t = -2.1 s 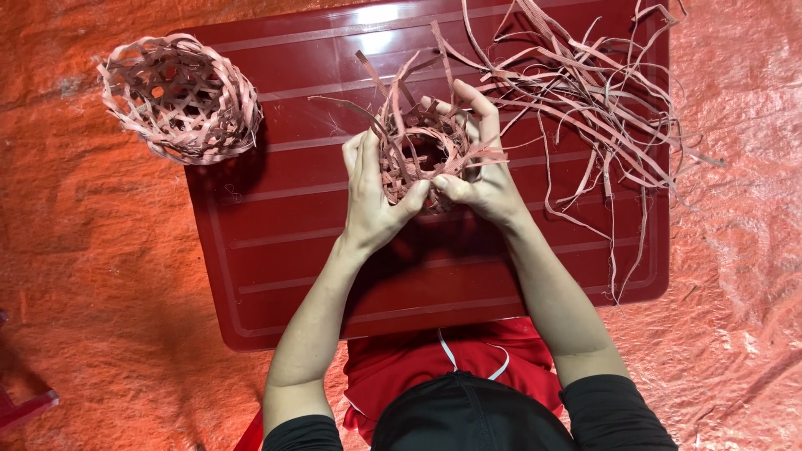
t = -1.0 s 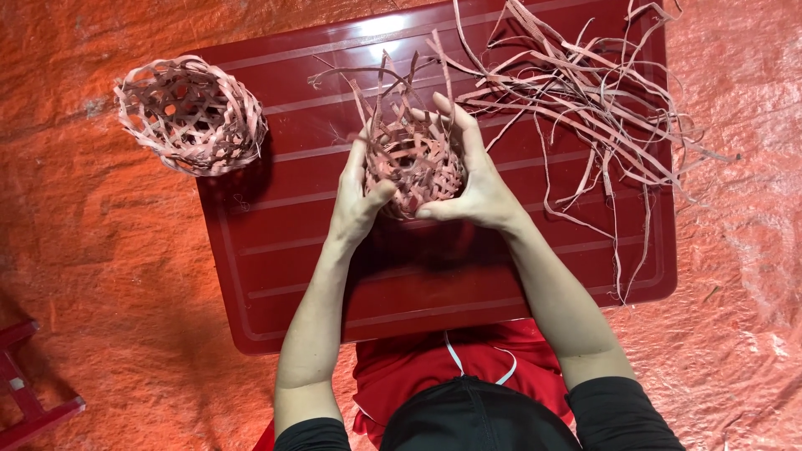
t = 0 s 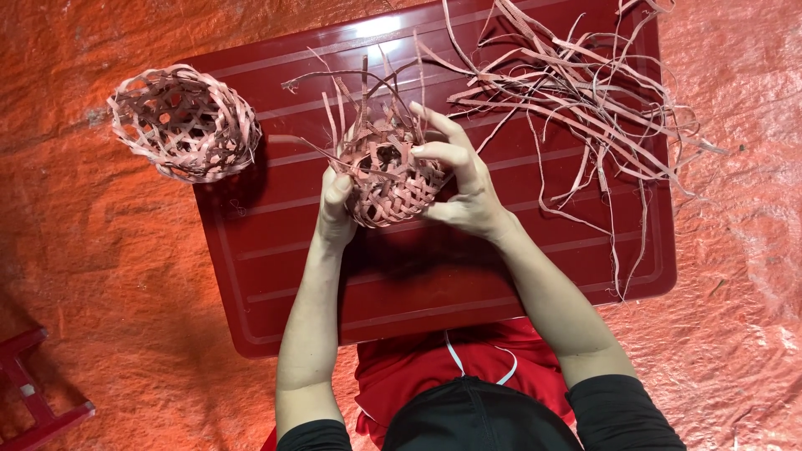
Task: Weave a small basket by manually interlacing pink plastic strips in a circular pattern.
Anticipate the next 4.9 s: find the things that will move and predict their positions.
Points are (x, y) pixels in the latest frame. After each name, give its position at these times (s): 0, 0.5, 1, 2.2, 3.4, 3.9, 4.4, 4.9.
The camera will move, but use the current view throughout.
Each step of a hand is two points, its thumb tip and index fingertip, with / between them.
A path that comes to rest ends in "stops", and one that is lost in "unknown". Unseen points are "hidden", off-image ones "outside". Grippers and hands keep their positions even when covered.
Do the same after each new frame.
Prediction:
small unfinished pink woven basket with loose strip ends: (393, 175) (406, 168) (419, 169) (403, 170) (418, 179) (410, 176) (412, 175) (402, 172)
left hand: (348, 171)/(372, 137) (367, 162)/(330, 121) (440, 213)/(405, 178) (372, 167)/(382, 160) (403, 179)/(411, 174) (398, 178)/(397, 168) (407, 179)/(398, 171) (383, 167)/(374, 162)
right hand: (400, 210)/(413, 152) (416, 174)/(435, 139) (416, 184)/(446, 148) (423, 212)/(428, 133) (443, 171)/(446, 162) (423, 175)/(411, 147) (423, 174)/(424, 165) (425, 171)/(434, 137)

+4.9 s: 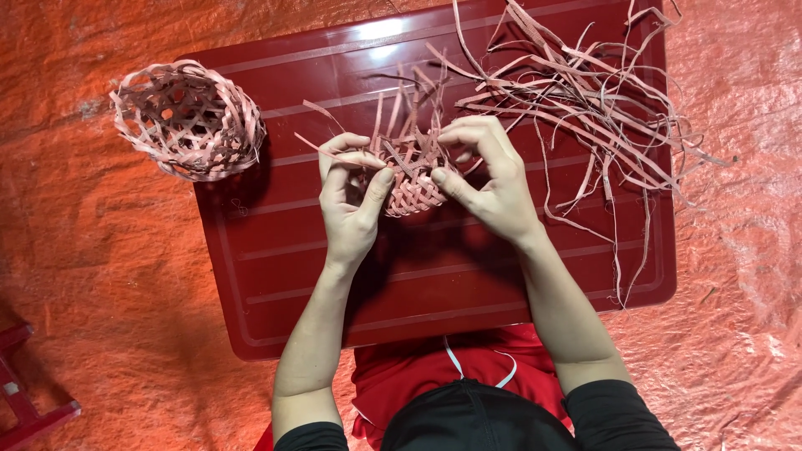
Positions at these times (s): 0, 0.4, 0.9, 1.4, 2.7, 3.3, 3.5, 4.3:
small unfinished pink woven basket with loose strip ends: (407, 173) (408, 168) (428, 188) (435, 191) (421, 208) (418, 191) (409, 186) (395, 134)
left hand: (389, 168)/(380, 163) (379, 160)/(371, 149) (388, 176)/(394, 164) (408, 189)/(410, 176) (405, 203)/(398, 200) (410, 187)/(391, 174) (404, 178)/(390, 175) (408, 174)/(416, 177)
right hand: (431, 172)/(441, 138) (419, 204)/(434, 127) (423, 197)/(429, 151) (431, 187)/(435, 148) (419, 206)/(421, 183) (417, 186)/(417, 164) (416, 218)/(405, 151) (426, 186)/(429, 178)

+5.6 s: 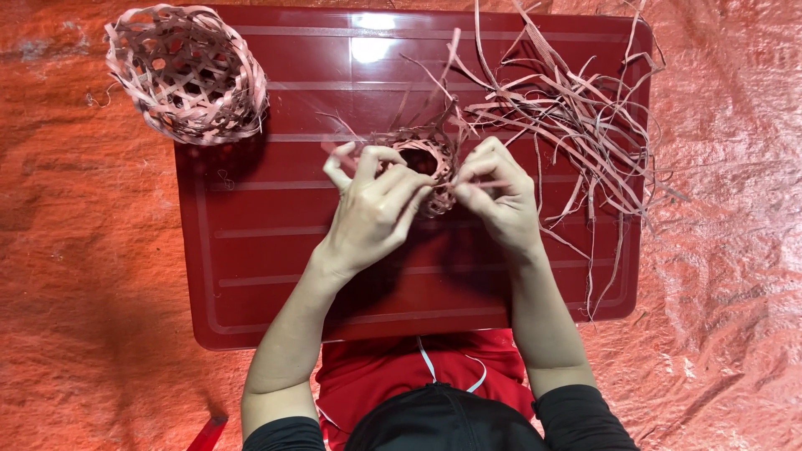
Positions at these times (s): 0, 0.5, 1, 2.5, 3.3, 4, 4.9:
small unfinished pink woven basket with loose strip ends: (417, 168) (415, 168) (417, 168) (429, 155) stops
left hand: (427, 185)/(430, 185) (397, 156)/(410, 153) (411, 166)/(397, 151) (437, 198)/(432, 189) (426, 180)/(411, 184) (425, 179)/(411, 188) (421, 175)/(412, 185)
right hand: (454, 185)/(455, 180) (445, 178)/(447, 156) (442, 177)/(446, 166) (441, 173)/(433, 160) (455, 160)/(445, 143) (451, 166)/(443, 147) (447, 164)/(439, 150)

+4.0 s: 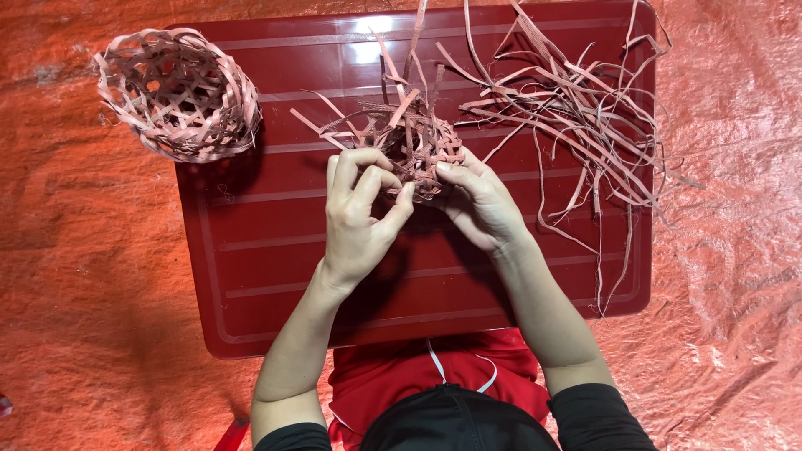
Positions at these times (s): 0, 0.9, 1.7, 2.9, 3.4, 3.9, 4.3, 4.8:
left hand: (409, 183)/(394, 193) (405, 179)/(396, 190) (396, 181)/(389, 190) (414, 184)/(399, 196) (414, 185)/(402, 199) (409, 184)/(403, 177) (399, 180)/(396, 180) (414, 183)/(407, 185)
right hand: (438, 167)/(430, 148) (434, 165)/(427, 151) (443, 161)/(432, 152) (445, 160)/(434, 151) (447, 162)/(438, 154) (450, 155)/(440, 146) (448, 160)/(439, 149) (443, 163)/(435, 154)

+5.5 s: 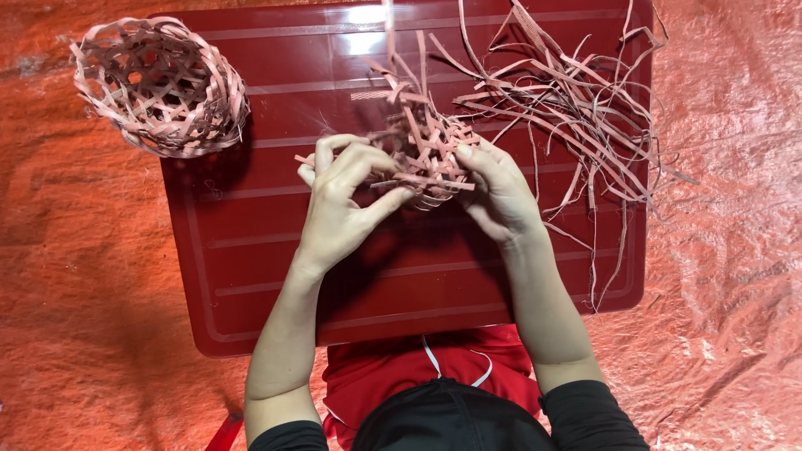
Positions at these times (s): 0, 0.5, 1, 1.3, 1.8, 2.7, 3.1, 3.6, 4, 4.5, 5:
small unfinished pink woven basket with loose strip ends: (430, 159) (412, 166) (411, 163) (411, 162) (411, 141) (402, 131) (406, 134) (404, 135) (408, 141) (426, 152) (415, 158)
left hand: (409, 191)/(400, 176) (397, 180)/(391, 174) (391, 175)/(386, 164) (402, 183)/(391, 168) (386, 168)/(375, 168) (408, 184)/(399, 181) (404, 191)/(397, 187) (411, 188)/(411, 182) (411, 189)/(409, 187) (413, 186)/(409, 176) (397, 175)/(390, 168)
right hand: (455, 147)/(445, 144) (439, 169)/(451, 179) (447, 170)/(461, 179) (443, 178)/(457, 184) (444, 182)/(446, 163) (459, 169)/(452, 179) (449, 169)/(456, 180) (448, 168)/(452, 176) (460, 155)/(468, 144) (467, 145)/(476, 141) (446, 159)/(443, 145)

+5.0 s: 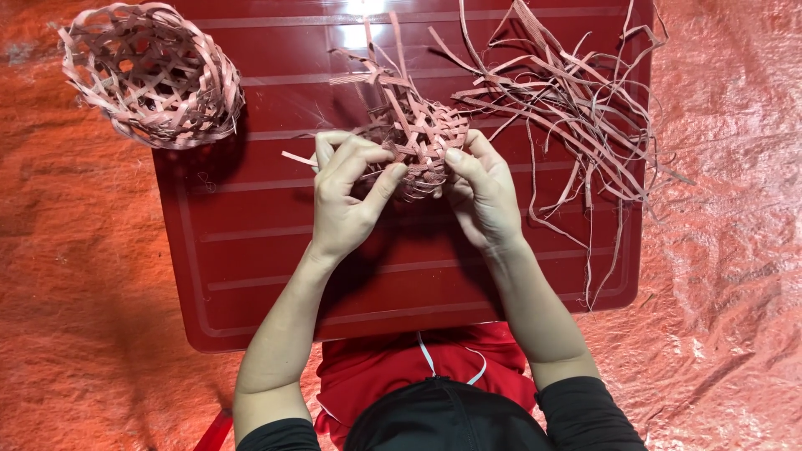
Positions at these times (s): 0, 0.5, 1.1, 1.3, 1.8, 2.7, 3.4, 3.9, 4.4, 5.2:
small unfinished pink woven basket with loose strip ends: (420, 149) (425, 139) (422, 148) (415, 147) (420, 174) (414, 190) (417, 190) (415, 188) (427, 156) (420, 168)
left hand: (402, 166)/(396, 159) (410, 172)/(407, 162) (407, 169)/(398, 160) (401, 169)/(393, 163) (415, 198)/(411, 189) (413, 205)/(411, 198) (412, 209)/(413, 195) (395, 199)/(412, 161) (395, 177)/(398, 160) (404, 172)/(401, 159)
right hand: (451, 151)/(447, 137) (448, 149)/(446, 159) (441, 146)/(439, 155) (434, 156)/(435, 166) (445, 161)/(446, 155) (432, 186)/(447, 178) (449, 161)/(443, 154) (443, 158)/(443, 137) (479, 147)/(473, 169) (450, 151)/(450, 169)

